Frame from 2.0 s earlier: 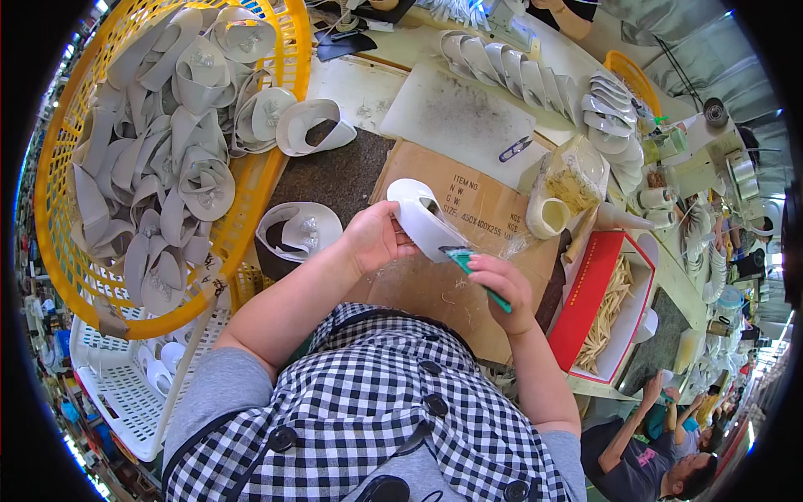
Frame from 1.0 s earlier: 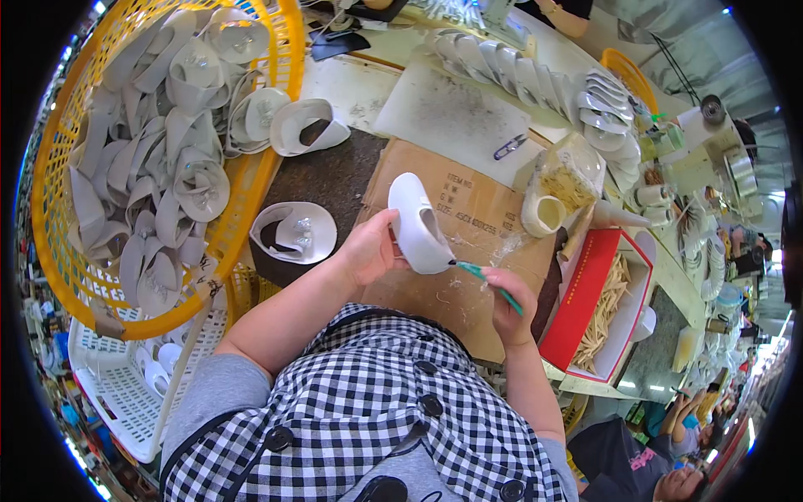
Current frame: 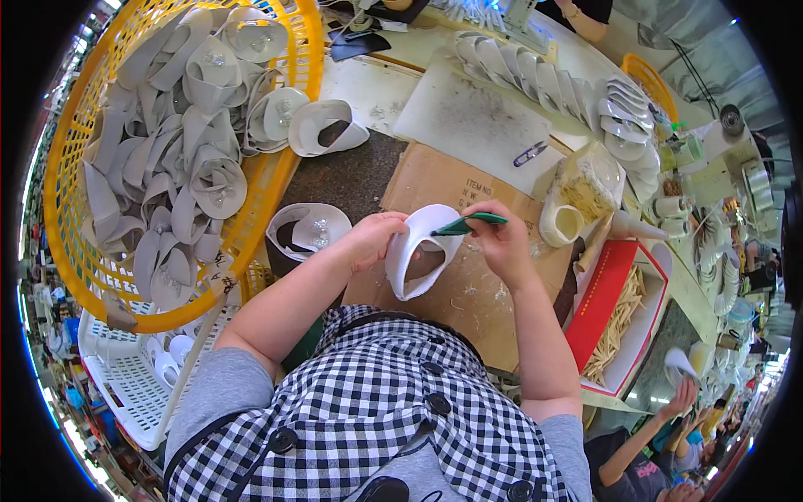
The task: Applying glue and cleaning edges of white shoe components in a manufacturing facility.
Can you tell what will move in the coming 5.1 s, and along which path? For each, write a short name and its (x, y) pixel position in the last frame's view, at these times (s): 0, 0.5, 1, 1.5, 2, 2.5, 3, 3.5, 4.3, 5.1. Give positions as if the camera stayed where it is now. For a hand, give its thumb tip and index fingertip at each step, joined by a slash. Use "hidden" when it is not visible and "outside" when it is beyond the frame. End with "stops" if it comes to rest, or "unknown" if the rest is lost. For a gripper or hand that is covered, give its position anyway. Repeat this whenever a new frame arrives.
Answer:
white shoe upper: (423, 250) (420, 246) (422, 254) (418, 253) (417, 265) (419, 261) (436, 235) (452, 210) (432, 242) (423, 259)
green brush: (469, 223) (485, 246) (455, 223) (475, 236) (464, 256) (579, 257) (591, 252) (496, 264) (468, 253) (455, 307)
left hand: (405, 229)/(417, 226) (400, 223)/(414, 223) (407, 229)/(419, 226) (399, 232)/(411, 228) (390, 248)/(401, 259) (393, 255)/(410, 262) (423, 252)/(427, 214) (442, 225)/(454, 193) (412, 237)/(424, 234) (405, 229)/(429, 225)
right hand: (469, 222)/(467, 211) (487, 244)/(488, 237) (465, 214)/(469, 205) (482, 228)/(486, 223) (470, 259)/(473, 251) (580, 258)/(586, 252) (597, 249)/(604, 244) (509, 262)/(513, 253) (469, 260)/(471, 251) (468, 308)/(462, 302)

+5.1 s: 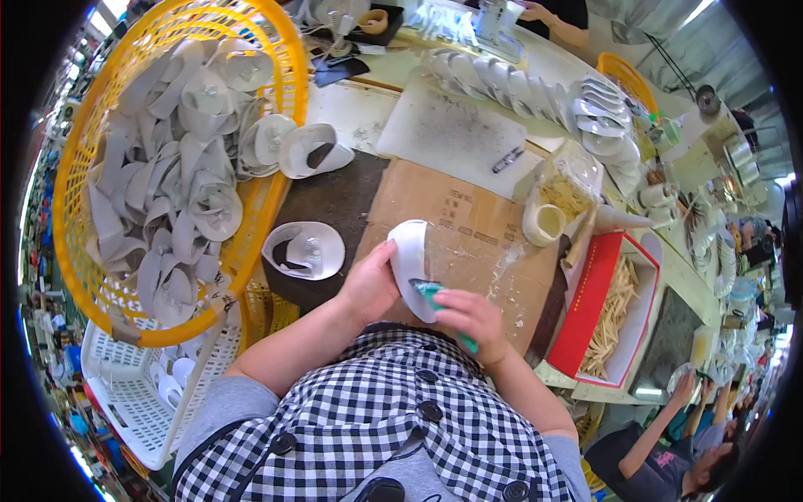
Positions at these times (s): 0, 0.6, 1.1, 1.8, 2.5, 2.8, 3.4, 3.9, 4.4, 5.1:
white shoe upper: (410, 267) (424, 284) (431, 280) (395, 247) (388, 255) (389, 255) (487, 116) (480, 132) (479, 140) (479, 140)
green brush: (443, 309) (581, 240) (463, 242) (442, 288) (442, 273) (493, 274) (514, 300) (513, 300) (513, 297) (524, 292)
left hand: (391, 240)/(414, 235) (408, 263)/(422, 264) (408, 240)/(437, 251) (352, 215)/(392, 219) (349, 236)/(365, 237) (371, 217)/(365, 208) (457, 103)/(450, 113) (463, 131)/(435, 140) (454, 124)/(455, 104) (428, 284)/(447, 259)
right hand: (456, 309)/(449, 303) (585, 235)/(594, 229) (470, 240)/(474, 225) (448, 291)/(436, 279) (450, 269)/(454, 258) (496, 270)/(500, 262) (518, 297)/(523, 291) (519, 298)/(523, 291) (519, 294)/(525, 287) (527, 293)/(533, 285)

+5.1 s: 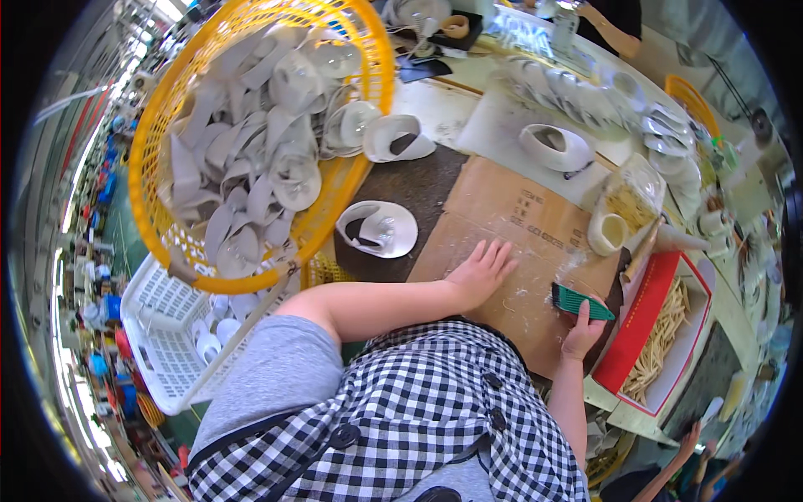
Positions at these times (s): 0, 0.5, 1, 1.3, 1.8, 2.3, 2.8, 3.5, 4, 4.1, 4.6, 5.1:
white shoe upper: (378, 228) (378, 228) (407, 226) (433, 253) (444, 267) (469, 243) (463, 280) (451, 244) (489, 212) (490, 214) (488, 212) (484, 222)
green brush: (582, 302) (599, 303) (552, 308) (456, 254) (463, 241) (504, 254) (474, 262) (577, 286) (627, 239) (635, 246) (533, 233) (499, 255)
left hand: (492, 279)/(514, 257) (395, 293)/(398, 267) (390, 227)/(393, 220) (408, 236)/(424, 235) (441, 244)/(451, 250) (458, 216)/(468, 219) (459, 255)/(465, 254) (439, 221)/(443, 224) (490, 201)/(493, 194) (493, 203)/(496, 196) (491, 199)/(493, 193) (494, 209)/(493, 202)
right hand: (584, 303)/(591, 297) (608, 306)/(609, 297) (558, 285)/(553, 282) (453, 253)/(455, 227) (473, 249)/(477, 228) (488, 266)/(504, 253) (473, 268)/(480, 245) (595, 269)/(582, 270) (632, 236)/(638, 232) (641, 241)/(648, 238) (540, 229)/(544, 224) (505, 253)/(508, 243)

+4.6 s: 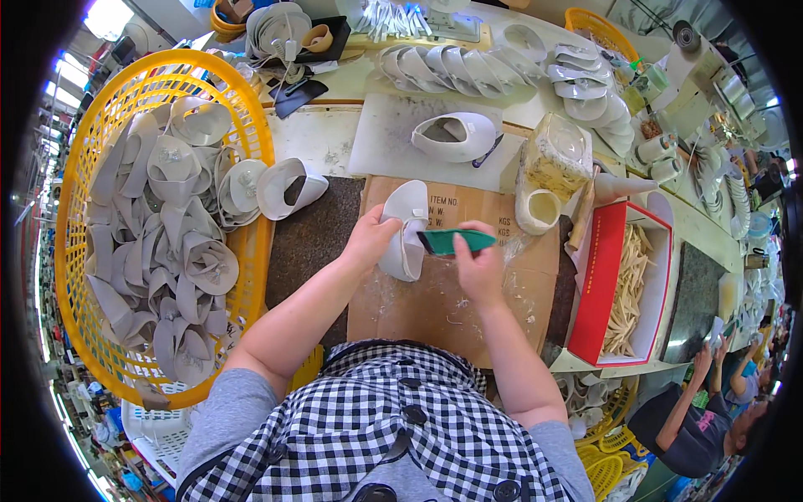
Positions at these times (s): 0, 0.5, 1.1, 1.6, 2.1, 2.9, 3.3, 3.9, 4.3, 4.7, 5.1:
white shoe upper: (404, 230) (401, 247) (409, 237) (405, 248) (409, 246) (407, 263) (411, 264) (417, 273) (408, 279) (403, 266) (398, 277)
green brush: (455, 241) (427, 277) (438, 247) (442, 232) (510, 264) (524, 233) (406, 286) (408, 313) (577, 242) (561, 211) (511, 243)
left hand: (401, 220)/(403, 210) (405, 236)/(403, 224) (396, 272)/(389, 255) (402, 290)/(393, 286) (363, 271)/(362, 269) (382, 278)/(370, 275) (381, 277)/(384, 280) (378, 280)/(376, 282) (419, 278)/(432, 276) (387, 282)/(400, 269) (386, 291)/(401, 278)
right hand: (462, 235)/(465, 227) (432, 272)/(432, 261) (446, 238)/(446, 229) (446, 232)/(447, 222) (511, 259)/(513, 249) (529, 227)/(536, 215) (413, 289)/(405, 282) (419, 324)/(408, 317) (582, 241)/(589, 233) (563, 207)/(570, 200) (519, 233)/(524, 221)

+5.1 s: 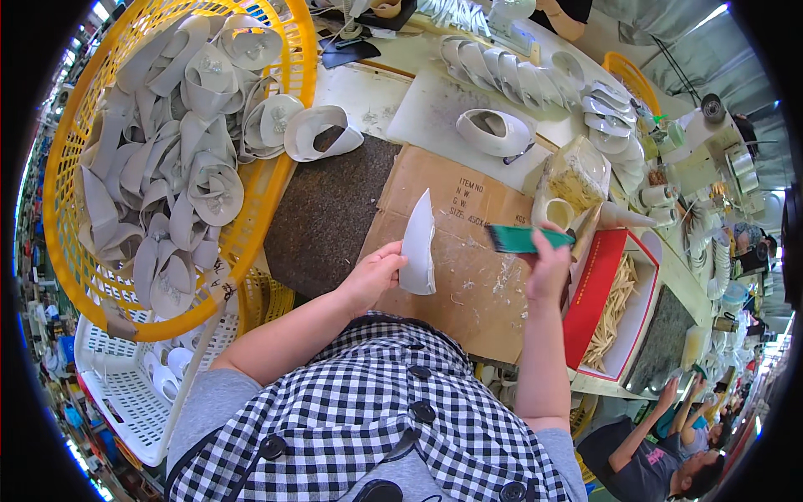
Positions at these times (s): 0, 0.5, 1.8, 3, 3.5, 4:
white shoe upper: (418, 245) (423, 226) (406, 223) (384, 258) (375, 262) (288, 338)
green brush: (528, 238) (458, 289) (464, 262) (431, 243) (427, 237) (459, 232)
left hand: (404, 255)/(419, 247) (403, 217)/(431, 221) (383, 212)/(404, 202) (351, 254)/(371, 250) (344, 254)/(356, 254) (284, 354)/(266, 342)
right hand: (538, 231)/(544, 222) (463, 303)/(454, 293) (470, 266)/(478, 261) (438, 248)/(431, 241) (431, 232)/(433, 222) (466, 223)/(465, 213)

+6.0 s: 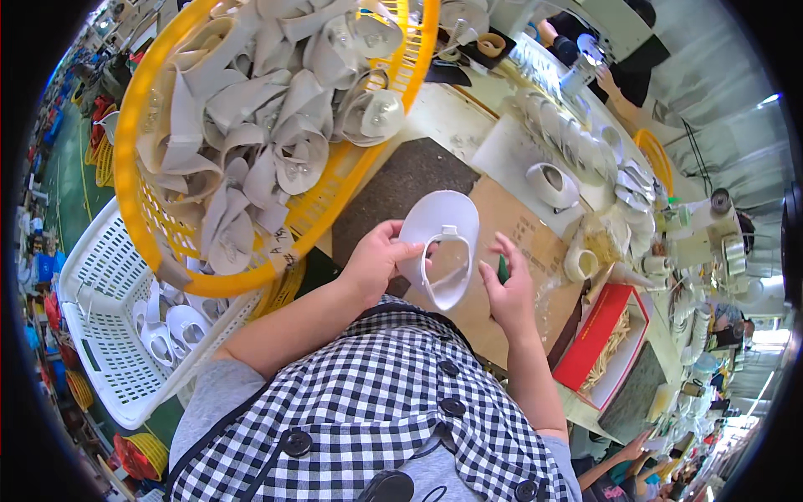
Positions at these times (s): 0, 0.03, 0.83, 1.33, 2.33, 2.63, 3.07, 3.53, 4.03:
white shoe upper: (439, 247) (442, 248) (458, 262) (460, 270) (461, 272) (467, 276) (448, 254) (437, 240) (462, 248)
green brush: (503, 267) (509, 271) (531, 298) (493, 305) (603, 280) (599, 269) stops
left hand: (419, 242)/(420, 232) (427, 244)/(425, 231) (487, 263)/(494, 271) (486, 280)/(489, 285) (477, 278)/(483, 285) (486, 264)/(498, 278) (477, 258)/(479, 256) (464, 251)/(467, 238) (490, 288)/(493, 266)
right hand: (481, 265)/(491, 242) (486, 266)/(502, 241) (513, 295)/(518, 282) (494, 303)/(498, 295) (619, 277)/(605, 273) (608, 261)/(603, 261) (549, 219)/(558, 214) (554, 230)/(561, 224) (519, 292)/(507, 287)

